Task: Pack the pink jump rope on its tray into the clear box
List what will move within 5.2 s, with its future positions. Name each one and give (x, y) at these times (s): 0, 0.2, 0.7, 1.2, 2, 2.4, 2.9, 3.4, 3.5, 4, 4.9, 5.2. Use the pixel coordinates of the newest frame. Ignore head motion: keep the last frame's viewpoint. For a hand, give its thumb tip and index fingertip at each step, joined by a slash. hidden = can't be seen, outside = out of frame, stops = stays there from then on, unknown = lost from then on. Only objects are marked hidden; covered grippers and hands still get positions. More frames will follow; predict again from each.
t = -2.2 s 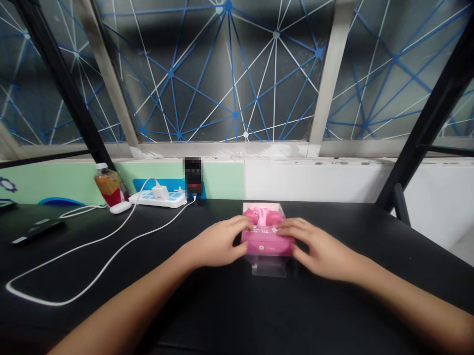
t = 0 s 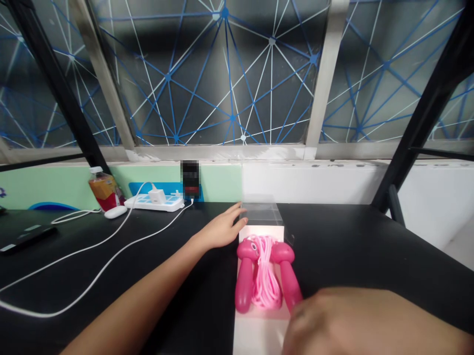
pink jump rope: (265, 271) (266, 274) (263, 273) (263, 272) (262, 272) (263, 273) (264, 271) (263, 266) (264, 265) (262, 254) (257, 267) (257, 267)
pink and white cardboard tray: (267, 298) (268, 300) (268, 300) (266, 298) (267, 297) (267, 297) (267, 295) (267, 287) (268, 288) (268, 272) (265, 297) (265, 290)
left hand: (247, 219)/(248, 210) (244, 221)/(246, 211) (249, 256)/(248, 247) (247, 257)/(246, 247) (247, 257)/(247, 249) (245, 258)/(249, 249) (250, 255)/(251, 243) (253, 251)/(251, 236) (253, 250)/(250, 237) (249, 241)/(246, 235) (239, 229)/(241, 220) (239, 228)/(242, 218)
right hand: outside (288, 267)/(281, 265) (281, 257)/(276, 249) (283, 261)/(277, 251) (286, 257)/(276, 237) (279, 259)/(273, 248) (277, 263)/(272, 252) (270, 305)/(256, 277) (272, 301)/(255, 276) (275, 283)/(255, 268) (278, 305)/(253, 296) (275, 310)/(252, 296)

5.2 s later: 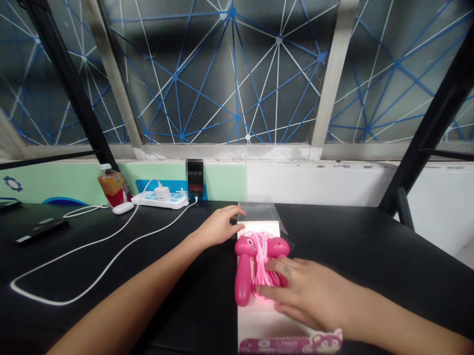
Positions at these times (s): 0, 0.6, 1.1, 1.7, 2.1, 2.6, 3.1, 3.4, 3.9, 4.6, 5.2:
pink jump rope: (261, 264) (265, 255) (265, 259) (269, 248) (267, 236) (266, 229) (266, 225) (265, 222) stops
pink and white cardboard tray: (269, 287) (272, 274) (271, 282) (271, 280) (270, 264) (267, 239) (270, 239) (268, 234) (269, 233) (269, 235) (265, 235)
clear plastic box: (259, 212) (262, 213) (265, 215) (268, 225) (268, 226) (267, 230) (269, 231) (268, 231) (269, 230) (269, 231) (265, 231)
left hand: (243, 226)/(247, 217) (241, 232)/(250, 224) (243, 233)/(253, 228) (247, 237)/(258, 229) (247, 237)/(260, 232) (253, 239)/(259, 236) (255, 265)/(262, 235) (249, 245)/(259, 233) (248, 247)/(254, 234) (250, 246)/(253, 237) (247, 244)/(246, 240)
right hand: (279, 307)/(256, 292) (279, 287)/(261, 275) (272, 288)/(254, 276) (275, 328)/(259, 296) (277, 335)/(260, 291) (288, 266)/(279, 261) (286, 248)/(279, 228) (288, 255)/(281, 235) (295, 248)/(284, 234) (294, 249)/(285, 237) (286, 264)/(282, 254)

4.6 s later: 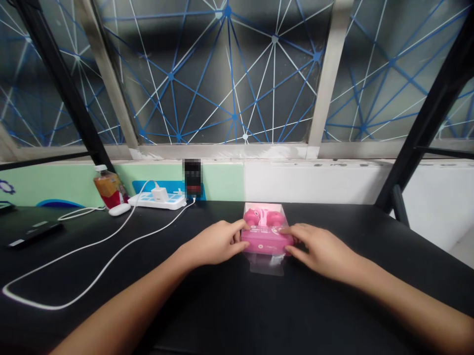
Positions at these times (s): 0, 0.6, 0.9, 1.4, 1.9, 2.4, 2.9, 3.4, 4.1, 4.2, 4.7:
left hand: (246, 244)/(250, 235) (243, 243)/(243, 239) (244, 242)/(243, 238) (250, 249)/(245, 241) (248, 247)/(246, 243) (251, 247)/(245, 250) (246, 248)/(243, 250) (247, 249)/(247, 248) (245, 246)/(246, 248) (244, 247)/(246, 247) (239, 246)/(249, 244)
right hand: (291, 247)/(282, 235) (283, 262)/(279, 252) (282, 270)/(279, 252) (286, 247)/(286, 251) (286, 250)/(279, 251) (286, 250)/(279, 252) (286, 252)/(278, 253) (287, 251)/(278, 252) (287, 251)/(275, 249) (287, 251)/(275, 249) (297, 254)/(275, 243)

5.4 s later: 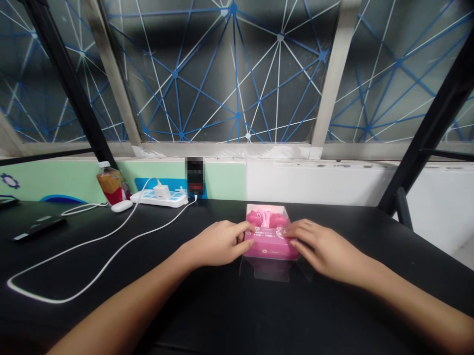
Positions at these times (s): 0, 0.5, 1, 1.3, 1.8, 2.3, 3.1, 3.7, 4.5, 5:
pink jump rope: (267, 220) (268, 220) (268, 224) (266, 230) (267, 237) (273, 266) (268, 267) (268, 272) stops
pink and white cardboard tray: (269, 236) (270, 235) (270, 238) (270, 244) (269, 267) (273, 291) (271, 293) (272, 298) stops
clear plastic box: (269, 233) (270, 233) (270, 232) (268, 231) (268, 222) (267, 211) stops
left hand: (251, 242)/(257, 235) (254, 241)/(256, 238) (254, 240)/(256, 239) (253, 241)/(254, 237) (250, 223)/(250, 222) (249, 215)/(251, 206) (252, 250)/(252, 241) (250, 259)/(249, 245) (255, 256)/(254, 243) (254, 255)/(255, 244)
right hand: (295, 243)/(283, 239) (297, 243)/(284, 239) (295, 257)/(283, 240) (294, 279)/(275, 254) (293, 325)/(289, 340) outside (288, 253)/(281, 244) (288, 260)/(278, 241) (287, 258)/(280, 240) (286, 256)/(278, 233)

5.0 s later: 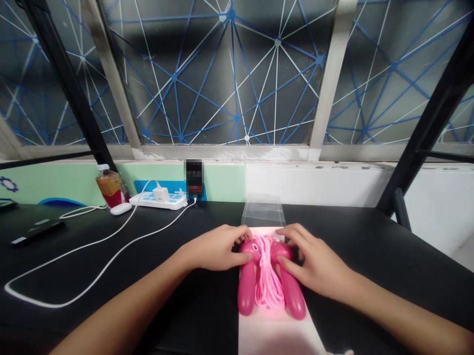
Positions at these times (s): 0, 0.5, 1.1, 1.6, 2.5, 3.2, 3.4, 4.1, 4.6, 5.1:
pink jump rope: (269, 273) (267, 270) (267, 261) (266, 261) (266, 248) (265, 239) (263, 228) (261, 228) (262, 221) (262, 220)
pink and white cardboard tray: (273, 298) (272, 296) (273, 286) (272, 285) (273, 269) (268, 267) (267, 250) (264, 240) (265, 234) (265, 234)
clear plastic box: (264, 215) (264, 215) (264, 213) (261, 213) (266, 223) (267, 227) (266, 225) (263, 230) stops
left hand: (251, 257)/(253, 246) (253, 255)/(252, 246) (247, 228)/(251, 224) (243, 226)/(244, 221) (245, 238)/(255, 234) (245, 238)/(260, 234) (244, 237)/(259, 232) (252, 250)/(258, 236) (247, 246)/(256, 233) (246, 250)/(252, 239)
right hand: (283, 257)/(275, 235) (272, 298)/(257, 252) (273, 293)/(252, 280) (274, 294)/(251, 280) (278, 268)/(255, 259) (276, 338)/(260, 301) (276, 306)/(263, 279) (281, 254)/(274, 230) (288, 248)/(280, 233) (294, 254)/(278, 232)

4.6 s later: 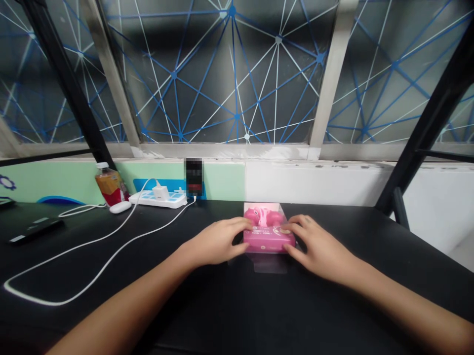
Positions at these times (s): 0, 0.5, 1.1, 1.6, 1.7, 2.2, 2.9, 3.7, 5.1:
left hand: (249, 243)/(257, 230) (248, 247)/(253, 236) (249, 241)/(250, 237) (248, 242)/(250, 237) (249, 242)/(250, 237) (253, 250)/(250, 241) (256, 245)/(256, 247) (255, 245)/(256, 247) (246, 244)/(258, 241)
right hand: (289, 245)/(282, 231) (296, 251)/(279, 230) (288, 247)/(279, 241) (284, 272)/(280, 254) (284, 268)/(281, 254) (288, 249)/(279, 244) (288, 249)/(281, 251) (288, 250)/(279, 250) (291, 247)/(280, 240)

